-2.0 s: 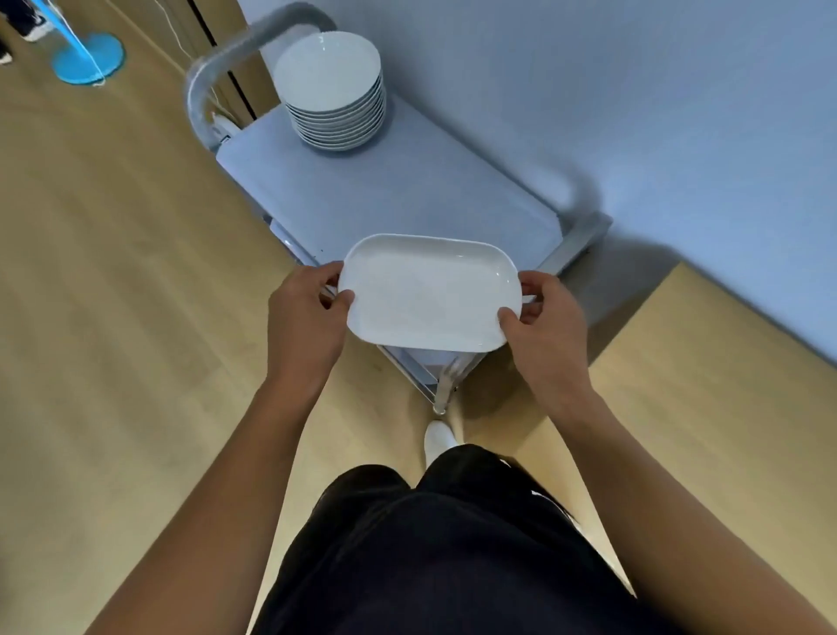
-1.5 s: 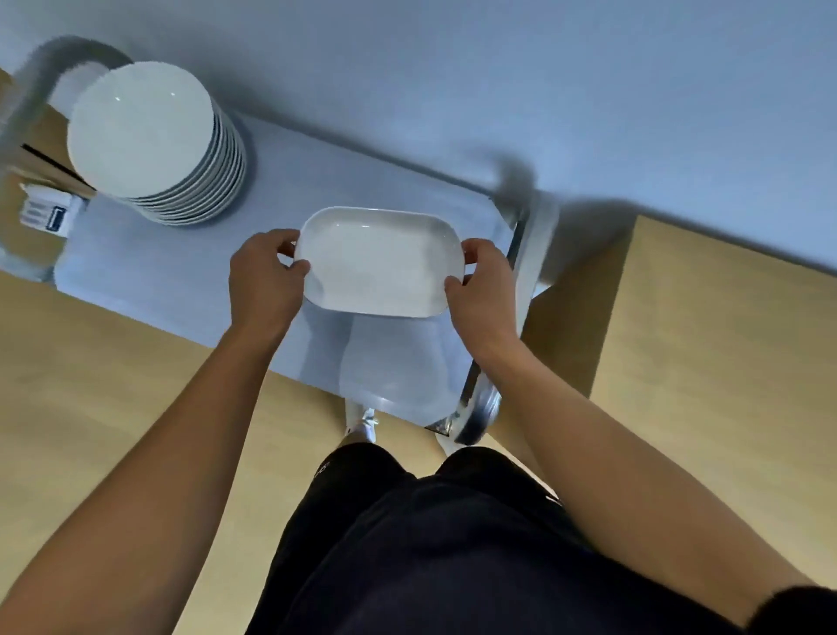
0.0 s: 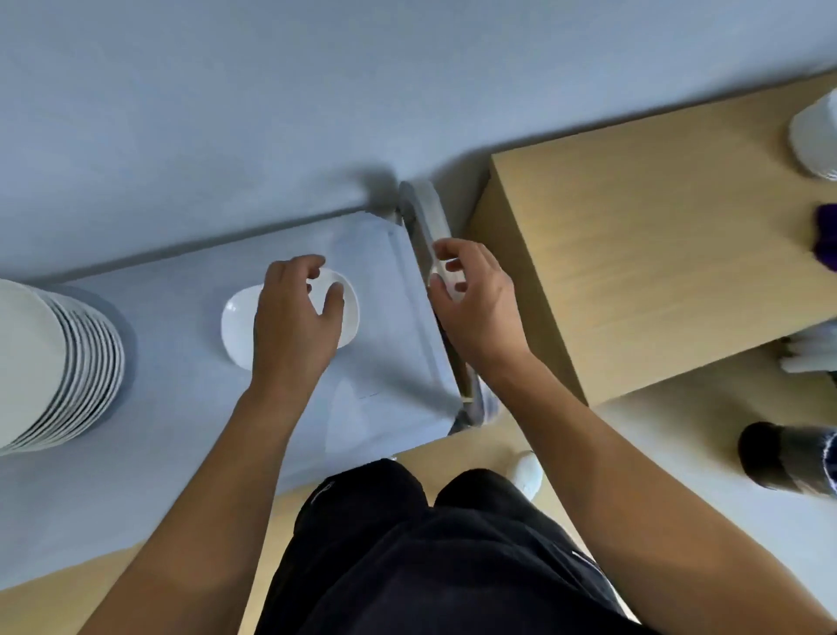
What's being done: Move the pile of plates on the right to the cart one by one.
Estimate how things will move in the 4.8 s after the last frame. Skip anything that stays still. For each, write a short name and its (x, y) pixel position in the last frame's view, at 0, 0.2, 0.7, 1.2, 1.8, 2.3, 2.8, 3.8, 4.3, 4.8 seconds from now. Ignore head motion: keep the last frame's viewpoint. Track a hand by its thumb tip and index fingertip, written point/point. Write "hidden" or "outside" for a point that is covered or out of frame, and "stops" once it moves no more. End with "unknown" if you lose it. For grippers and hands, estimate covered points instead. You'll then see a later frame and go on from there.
white oval plate: (824, 128) (824, 128) (824, 128) (824, 128) (824, 128) (832, 139) (836, 134) (609, 531) (427, 446) (322, 350)
left hand: (335, 283)/(323, 259) (539, 277)/(530, 253) outside outside outside outside outside outside (446, 583)/(403, 569) (269, 427)/(248, 408)
right hand: (436, 275)/(440, 244) (639, 292)/(648, 257) outside outside outside outside outside (706, 476)/(667, 450) (505, 384)/(467, 352) (386, 311)/(366, 275)

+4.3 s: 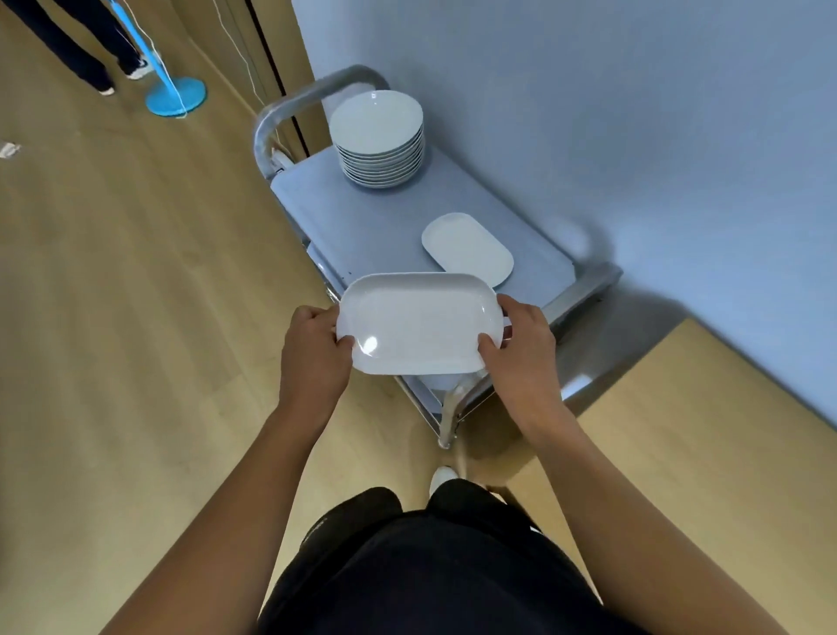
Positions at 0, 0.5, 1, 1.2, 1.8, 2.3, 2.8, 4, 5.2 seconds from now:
white oval plate: (420, 323) (453, 252) (471, 244) stops
left hand: (344, 337)/(346, 310) (396, 239)/(402, 225) (431, 216)/(440, 211) (431, 222)/(439, 219) (441, 207)/(443, 201) (550, 384)/(568, 380) outside outside outside
right hand: (486, 333)/(495, 293) (499, 270)/(517, 248) (495, 270)/(516, 260) (492, 280)/(513, 272) (494, 266)/(515, 267) (553, 446)/(558, 444) outside outside outside

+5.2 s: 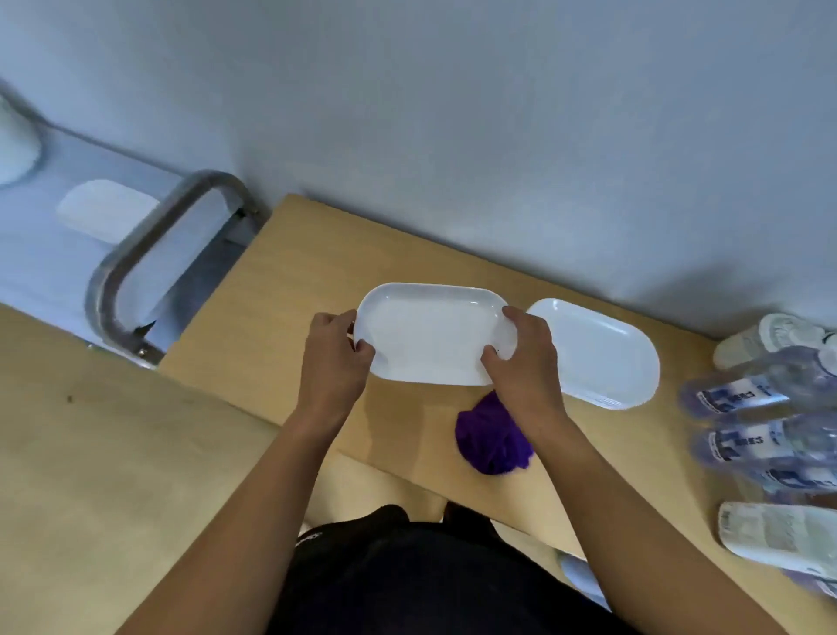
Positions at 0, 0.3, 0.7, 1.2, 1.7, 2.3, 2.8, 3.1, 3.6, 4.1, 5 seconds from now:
white oval plate: (435, 334) (211, 340) outside outside (13, 208) (93, 202) (104, 209) stops
left hand: (360, 343)/(364, 313) (111, 380)/(113, 350) outside outside outside (30, 191)/(41, 195) (50, 195)/(65, 193) (47, 173)/(61, 165) (93, 278)/(113, 276) (255, 451)/(273, 443) (527, 334)/(522, 315)
right hand: (491, 346)/(507, 305) (262, 332)/(267, 283) (2, 370)/outside outside (62, 208)/(75, 182) (126, 217)/(144, 200) (133, 226)/(155, 208) (114, 205)/(145, 197) (117, 312)/(138, 304) (275, 511)/(306, 498) (616, 371)/(643, 358)

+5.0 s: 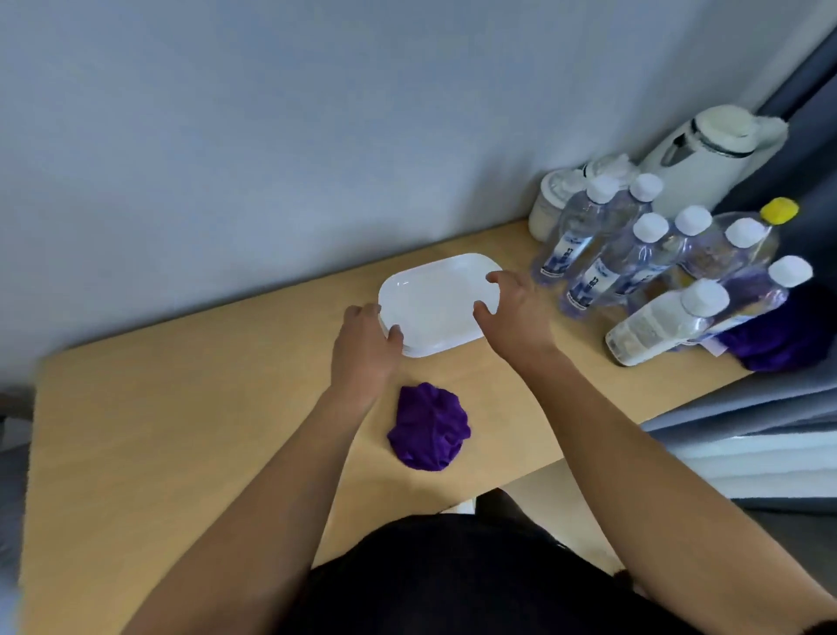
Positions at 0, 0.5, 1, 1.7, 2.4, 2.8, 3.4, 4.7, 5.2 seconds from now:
white oval plate: (439, 304) (448, 302) (445, 306) (53, 624) outside outside outside outside outside
left hand: (394, 325)/(378, 311) (392, 323)/(386, 311) (384, 335)/(376, 314) outside outside outside outside outside outside
right hand: (480, 302)/(491, 277) (504, 296)/(501, 271) (505, 291)/(502, 272) (132, 574)/(122, 497) outside outside outside outside outside

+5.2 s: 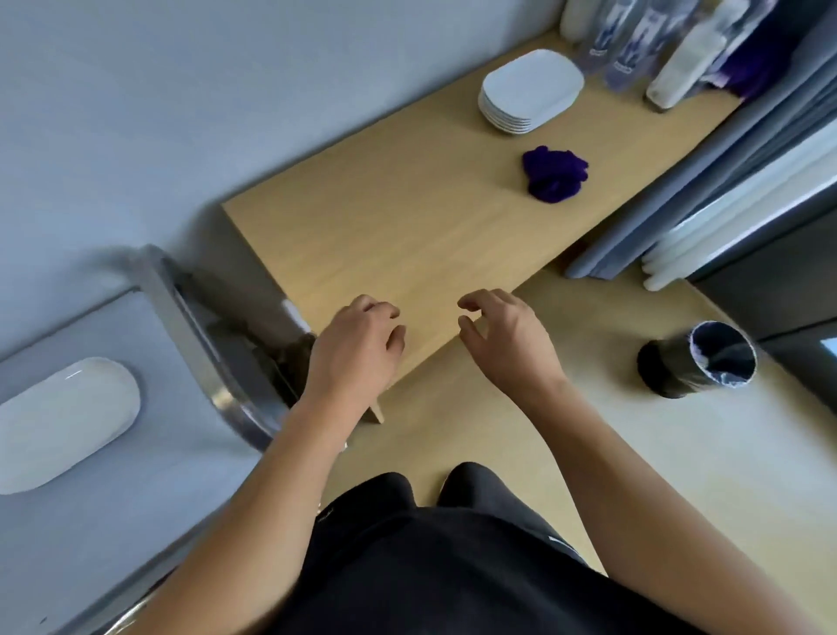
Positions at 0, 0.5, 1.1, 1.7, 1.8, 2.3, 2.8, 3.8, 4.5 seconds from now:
white oval plate: (532, 84) (532, 84) (532, 84) (532, 84) (537, 85) (540, 82) (496, 128) (278, 582) (3, 455)
left hand: (403, 320)/(397, 302) (555, 219)/(546, 210) (546, 102)/(533, 93) (515, 99)/(504, 108) (513, 100)/(504, 108) (510, 115)/(501, 114) (478, 178)/(454, 170) outside outside
right hand: (465, 316)/(462, 303) (616, 231)/(613, 217) (594, 103)/(591, 91) (571, 69)/(563, 51) (574, 70)/(567, 57) (575, 61)/(570, 51) (528, 98)/(498, 73) (297, 477)/(233, 473) (100, 387)/(57, 362)

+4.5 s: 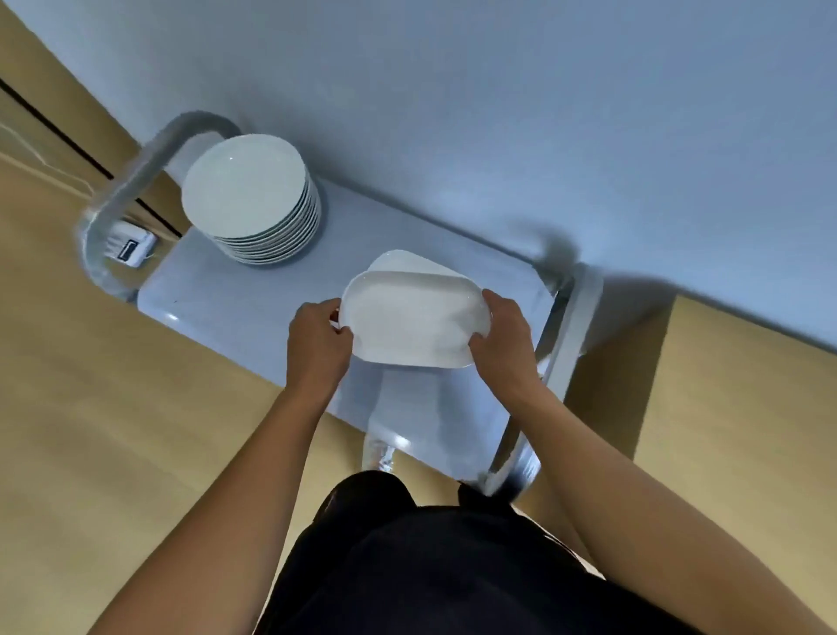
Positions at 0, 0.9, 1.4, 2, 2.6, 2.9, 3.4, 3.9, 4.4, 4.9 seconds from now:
white oval plate: (415, 318) (419, 294) stops
left hand: (338, 334)/(352, 324) (361, 278)/(375, 263) (475, 300)/(483, 282) outside outside outside outside outside outside outside
right hand: (483, 335)/(483, 291) (466, 326)/(482, 290) (535, 339)/(546, 323) outside outside outside outside outside outside outside

